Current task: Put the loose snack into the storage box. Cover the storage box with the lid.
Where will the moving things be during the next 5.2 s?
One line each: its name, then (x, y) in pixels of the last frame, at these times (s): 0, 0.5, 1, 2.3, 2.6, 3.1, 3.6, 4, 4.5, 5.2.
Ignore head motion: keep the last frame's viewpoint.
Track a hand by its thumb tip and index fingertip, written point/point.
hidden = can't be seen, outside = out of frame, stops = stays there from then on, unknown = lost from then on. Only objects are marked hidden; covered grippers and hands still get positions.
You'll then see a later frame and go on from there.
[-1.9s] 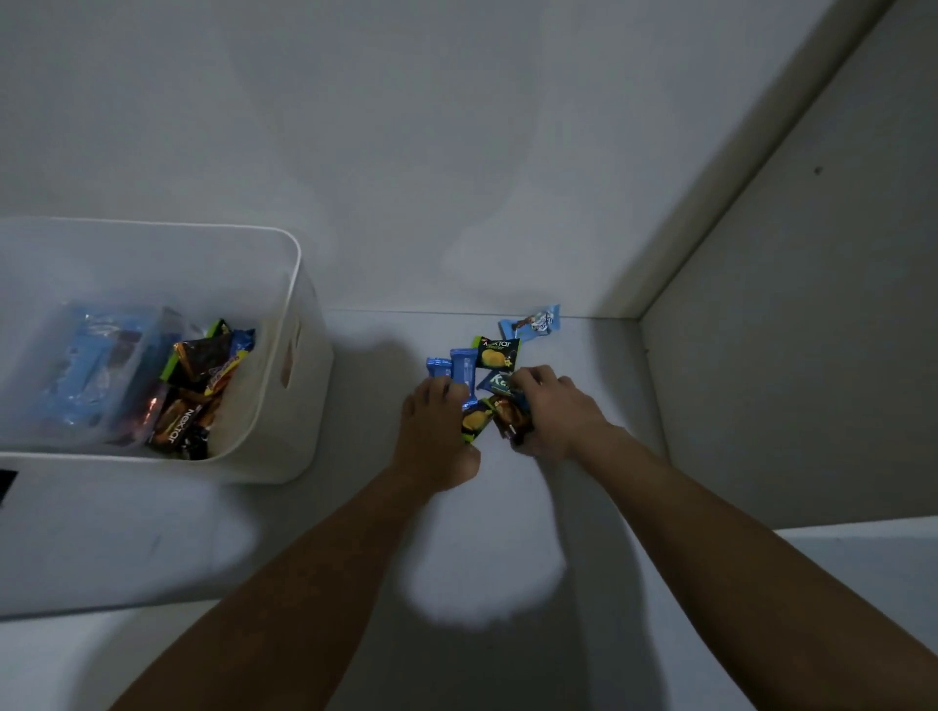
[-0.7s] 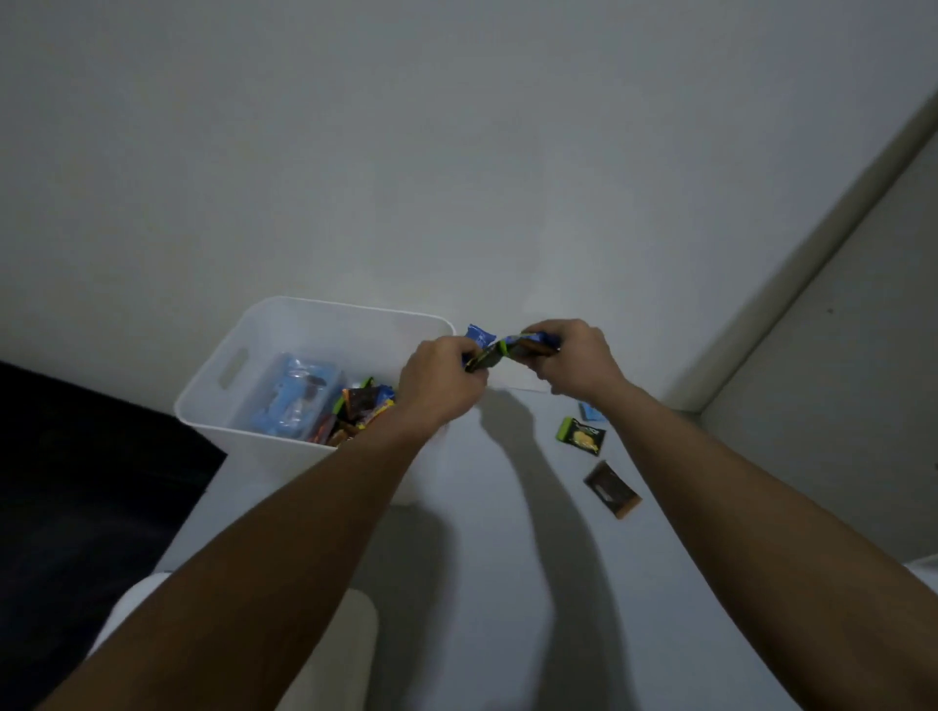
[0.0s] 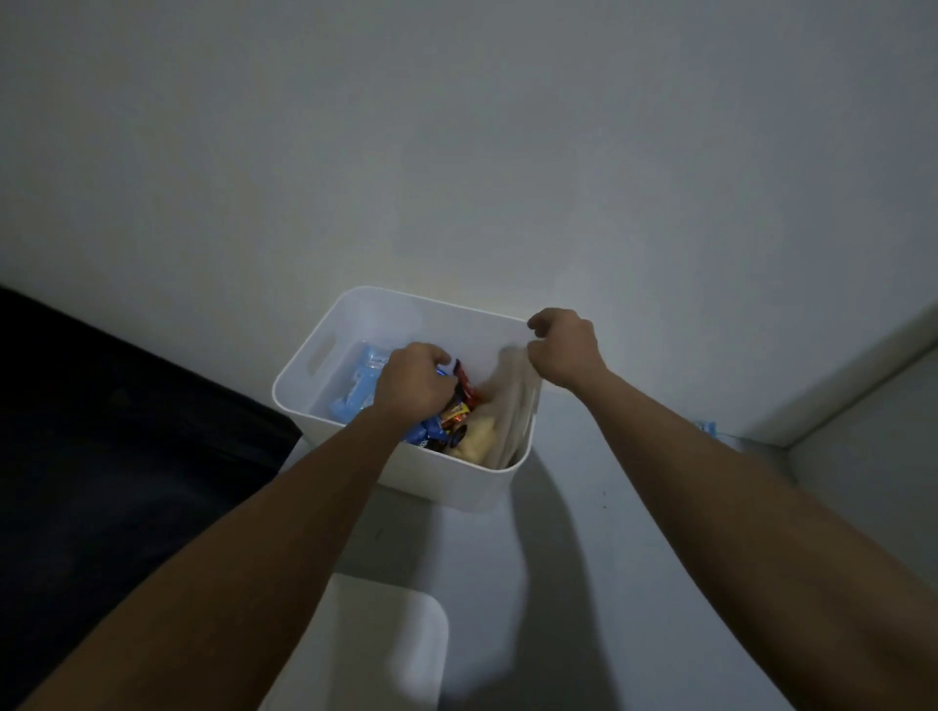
black and green snack packet: (652, 456) (652, 456) (663, 456) (576, 353) (473, 357) hidden hidden hidden hidden hidden
brown snack packet: (694, 520) (694, 520) (696, 494) (626, 353) (527, 335) (445, 396) (445, 396) (445, 396) hidden hidden
light blue snack packet: (706, 428) (706, 428) (706, 428) (617, 337) (558, 365) (466, 409) stops
white plastic lid: (344, 657) (344, 657) (344, 657) (344, 657) (344, 657) (344, 657) (344, 657) (344, 657) (302, 693) (334, 612)
left hand: (448, 378)/(447, 362) (656, 448)/(653, 425) (651, 484)/(667, 451) (592, 364)/(579, 339) (480, 365)/(466, 345) (396, 363)/(386, 351) (322, 436)/(312, 457) (294, 578)/(276, 584) (200, 673)/(158, 649) (197, 586)/(169, 577)
right hand: (537, 348)/(534, 327) (722, 471)/(723, 459) (694, 510)/(706, 487) (633, 366)/(633, 351) (526, 355)/(536, 351) (488, 338)/(496, 368) (501, 444)/(503, 456) (442, 623)/(454, 628) outside/(436, 669) (473, 630)/(500, 601)

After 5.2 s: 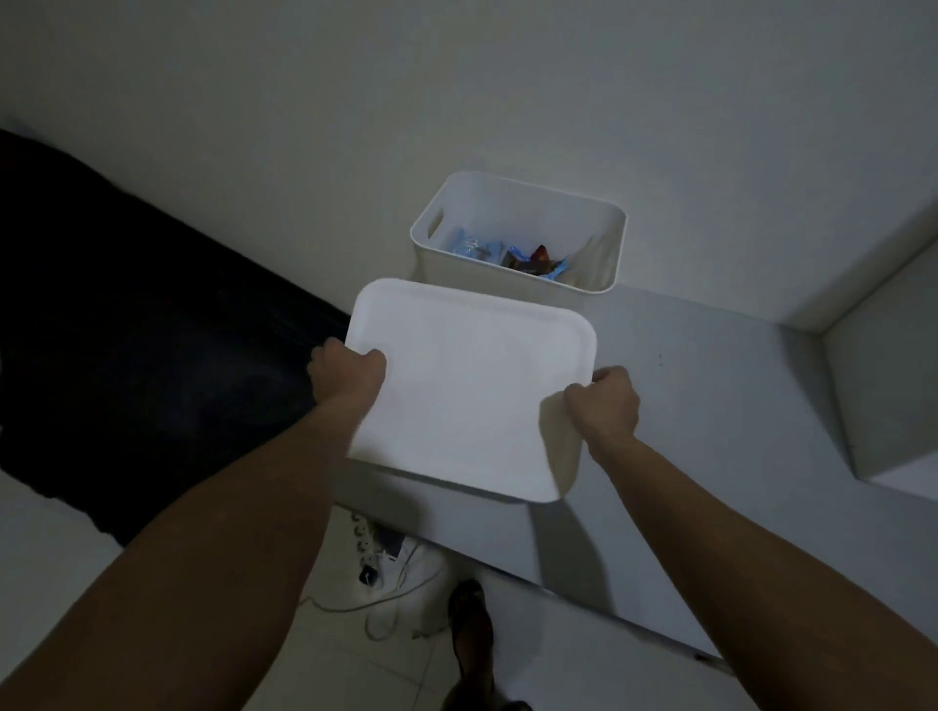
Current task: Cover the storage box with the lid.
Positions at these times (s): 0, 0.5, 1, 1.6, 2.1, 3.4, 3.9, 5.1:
white plastic lid: (467, 387) (509, 284) (521, 253) (521, 269) (526, 275) stops
left hand: (372, 359)/(345, 359) (419, 256)/(408, 254) (440, 208)/(443, 207) (447, 206)/(435, 192) (452, 208)/(440, 195) (520, 232)/(504, 206) (512, 200)/(483, 172) (509, 225)/(501, 208)
right hand: (577, 391)/(594, 382) (650, 300)/(636, 296) (639, 248)/(629, 248) (619, 242)/(632, 234) (621, 250)/(631, 242) (578, 249)/(604, 236) (570, 247)/(606, 231) (565, 242)/(576, 232)

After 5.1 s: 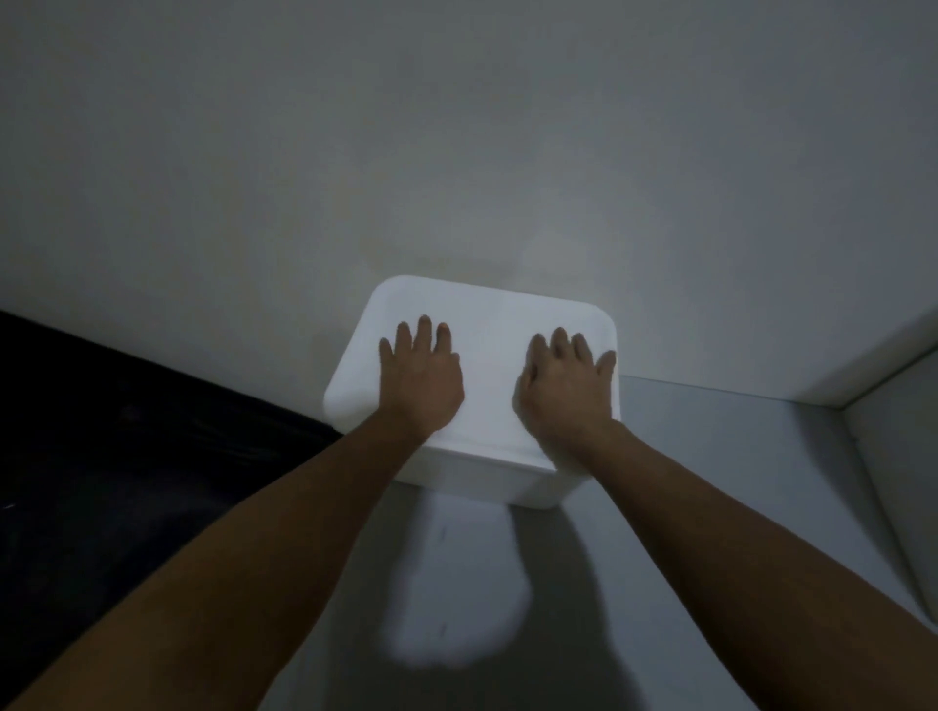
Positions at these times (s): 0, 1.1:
white plastic lid: (478, 368) (478, 346)
right hand: (530, 371)/(542, 347) (492, 438)/(531, 345)

